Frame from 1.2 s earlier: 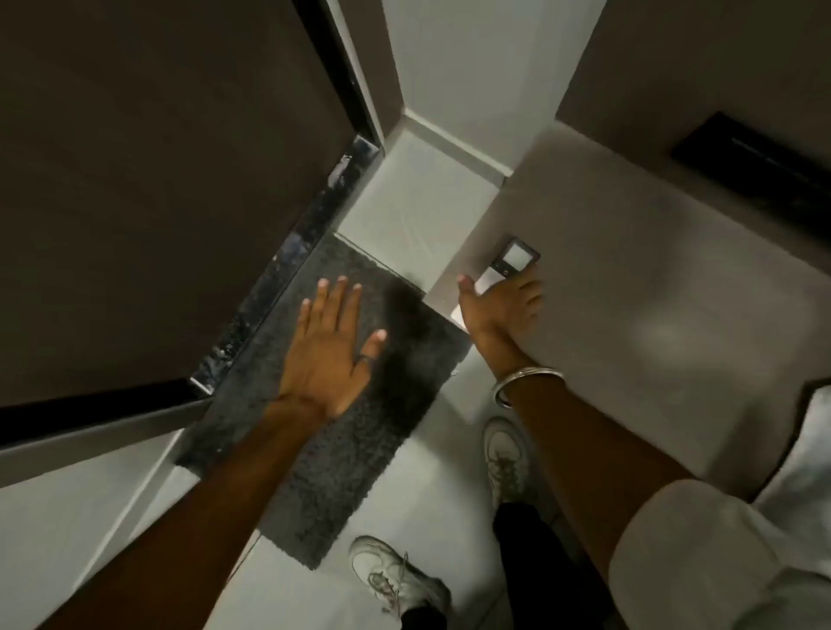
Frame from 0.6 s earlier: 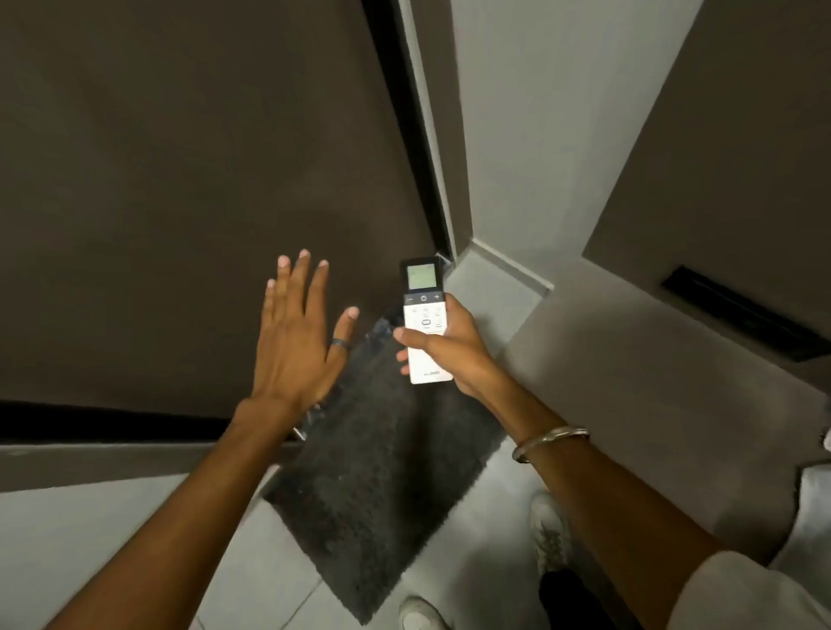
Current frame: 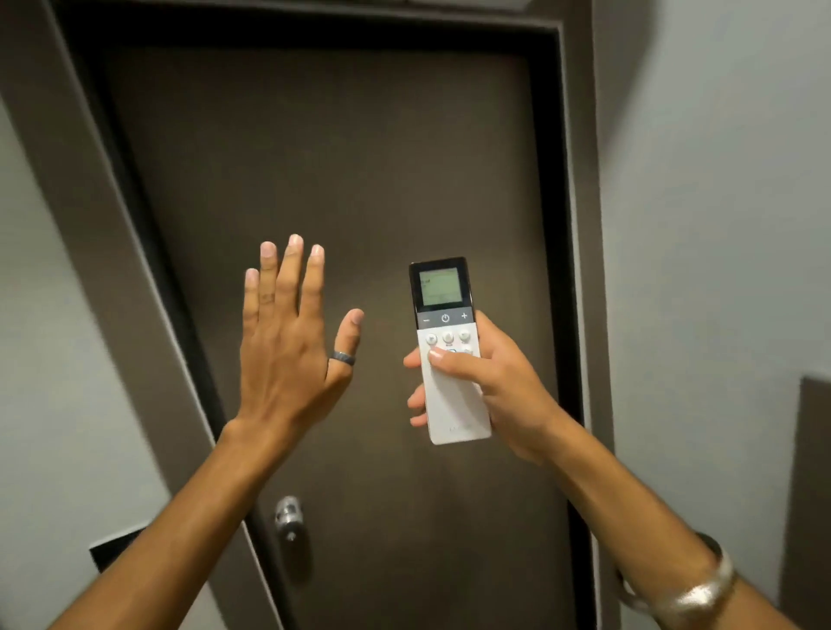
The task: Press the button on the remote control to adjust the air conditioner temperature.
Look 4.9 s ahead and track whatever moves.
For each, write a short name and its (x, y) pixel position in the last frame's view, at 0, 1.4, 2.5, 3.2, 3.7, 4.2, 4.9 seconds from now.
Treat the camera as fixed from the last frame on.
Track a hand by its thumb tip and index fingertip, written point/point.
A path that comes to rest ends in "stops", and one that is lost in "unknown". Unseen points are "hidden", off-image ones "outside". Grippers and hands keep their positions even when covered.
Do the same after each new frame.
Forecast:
white air conditioner remote control: (449, 351) (424, 290) (434, 294) (440, 292) (438, 296) (434, 291) (441, 285)
left hand: (350, 309)/(305, 248) (299, 276)/(230, 201) (309, 284)/(238, 205) (310, 284)/(239, 206) (308, 286)/(238, 209) (305, 284)/(233, 206) (310, 280)/(234, 200)
right hand: (430, 353)/(429, 330) (416, 275)/(392, 267) (428, 278)/(402, 265) (432, 277)/(406, 267) (427, 237)/(406, 272) (439, 233)/(400, 271) (451, 225)/(409, 261)

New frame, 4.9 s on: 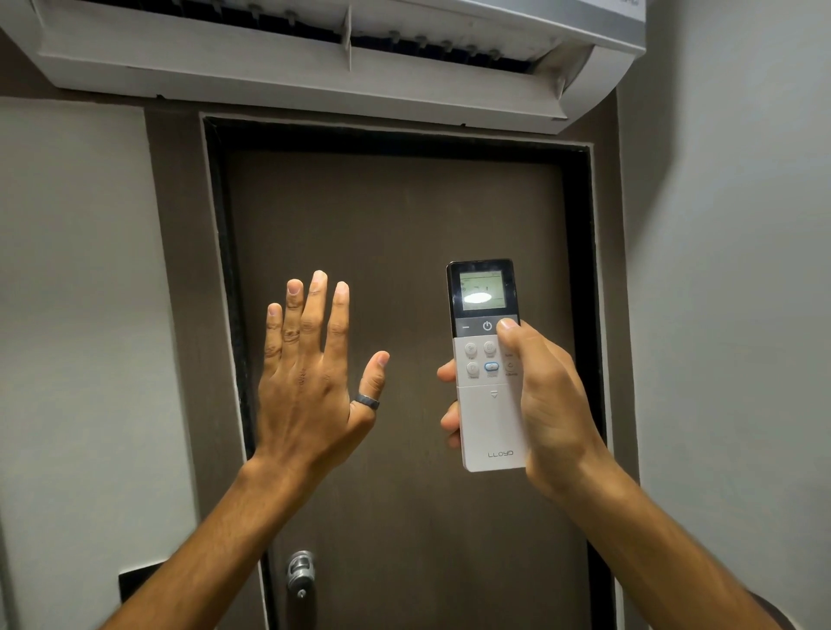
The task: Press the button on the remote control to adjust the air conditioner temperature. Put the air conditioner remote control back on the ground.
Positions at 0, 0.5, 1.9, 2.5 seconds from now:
white air conditioner remote control: (488, 365) (490, 366) (503, 363) outside
left hand: (378, 348)/(331, 282) (377, 345)/(329, 278) (393, 361)/(349, 291) outside
right hand: (499, 319)/(463, 343) (501, 321)/(462, 343) (459, 386)/(507, 327) outside

